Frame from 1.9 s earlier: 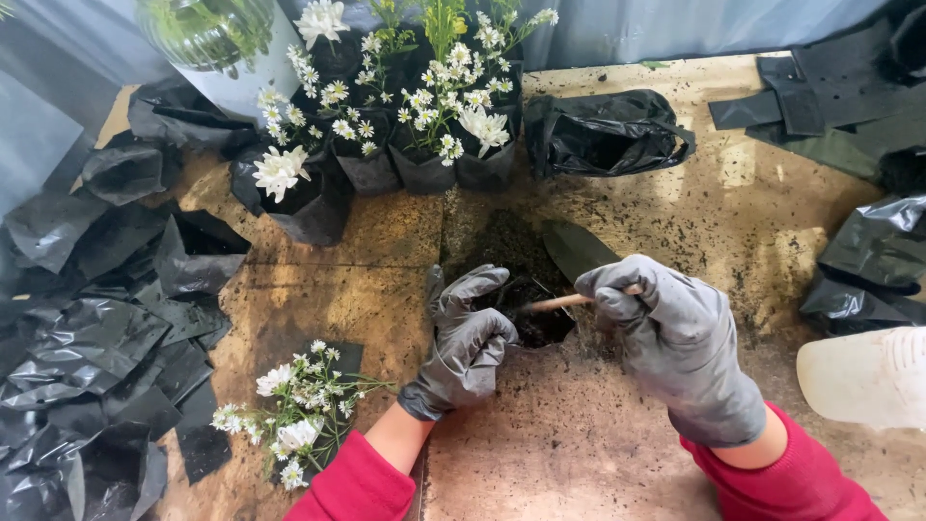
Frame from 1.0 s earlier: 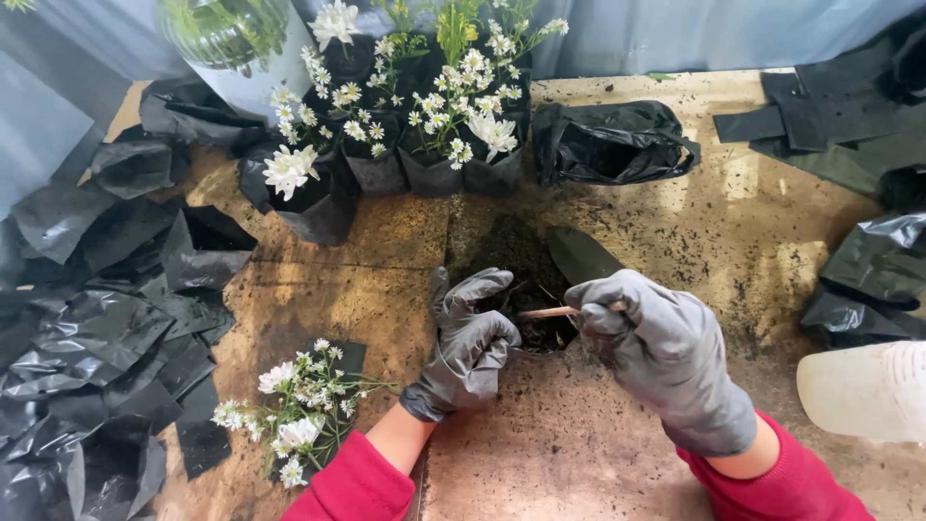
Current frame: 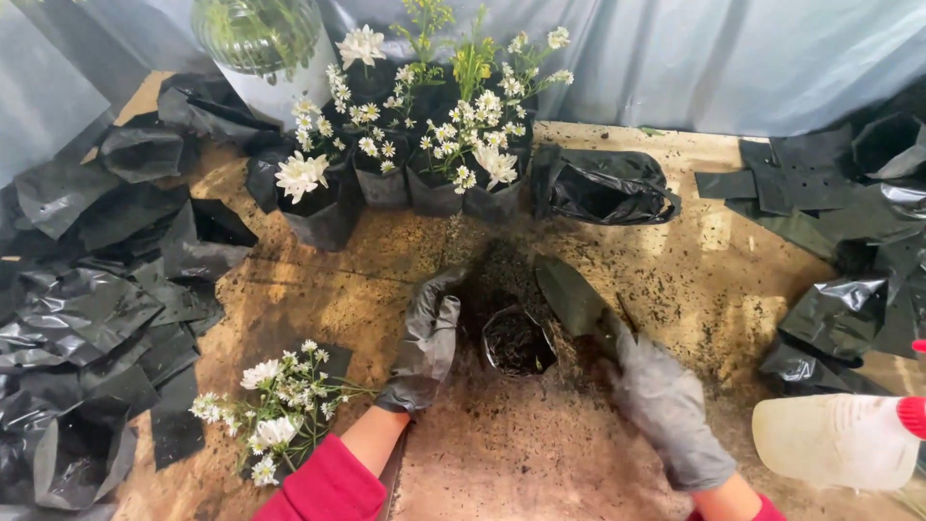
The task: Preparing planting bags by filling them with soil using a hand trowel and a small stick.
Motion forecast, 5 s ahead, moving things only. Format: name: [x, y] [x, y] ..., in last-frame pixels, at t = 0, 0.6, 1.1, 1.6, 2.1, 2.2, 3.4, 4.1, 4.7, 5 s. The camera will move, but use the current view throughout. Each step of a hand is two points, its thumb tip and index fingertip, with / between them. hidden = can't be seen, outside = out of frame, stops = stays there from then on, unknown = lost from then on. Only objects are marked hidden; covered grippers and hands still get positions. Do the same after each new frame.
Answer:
dark hand trowel: [587, 316] [580, 325] [602, 331] [609, 312] [556, 292] [556, 295] [613, 321] [597, 298] [558, 272] [582, 294]
left hand: [450, 296]/[459, 274] [473, 310]/[487, 279] [460, 320]/[486, 285] [451, 332]/[476, 292] [470, 300]/[476, 272] [476, 301]/[483, 271] [486, 344]/[513, 318] [454, 298]/[462, 292] [430, 327]/[467, 279] [442, 295]/[464, 264]
right hand: [595, 360]/[605, 316] [595, 363]/[592, 326] [650, 382]/[632, 340] [665, 359]/[647, 321] [582, 322]/[586, 298] [583, 331]/[579, 300] [651, 384]/[642, 344] [643, 330]/[644, 302] [583, 287]/[577, 267] [626, 313]/[620, 281]

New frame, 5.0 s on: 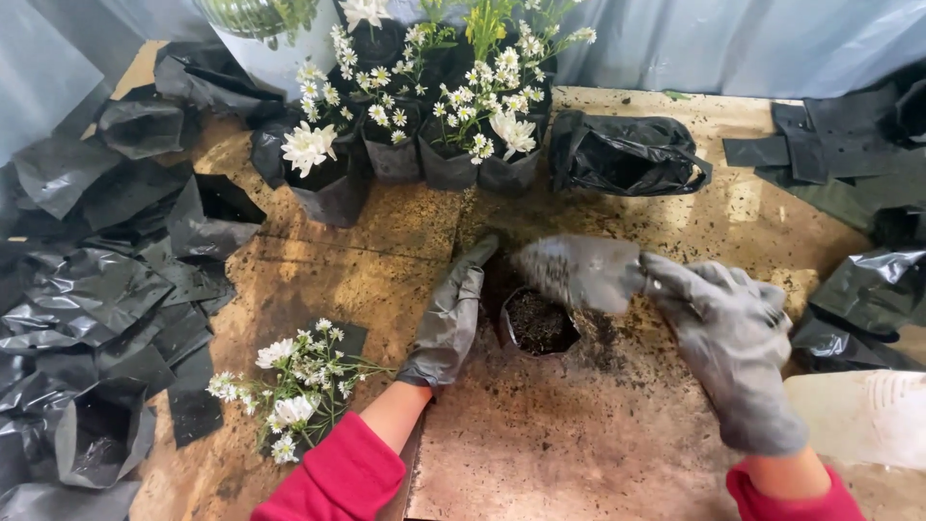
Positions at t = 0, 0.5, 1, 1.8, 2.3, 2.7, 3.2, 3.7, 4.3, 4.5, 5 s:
dark hand trowel: [611, 274] [640, 279] [639, 296] stops
left hand: [463, 277]/[485, 243] [454, 305]/[450, 279] [492, 333]/[484, 293] [425, 259]/[431, 217] [534, 373]/[506, 252] [554, 366]/[510, 263] [548, 364]/[514, 261] [553, 368]/[518, 265] [551, 361]/[515, 257] [555, 358]/[515, 256] [550, 364]/[516, 255]
right hand: [656, 292]/[650, 259] [671, 320]/[674, 284] [523, 334]/[521, 332] [495, 366]/[499, 383] [564, 374]/[581, 293] [544, 364]/[537, 309] [550, 362]/[538, 350] [558, 373]/[540, 336] [600, 332]/[606, 284] [590, 335]/[593, 288] [576, 359]/[569, 288]

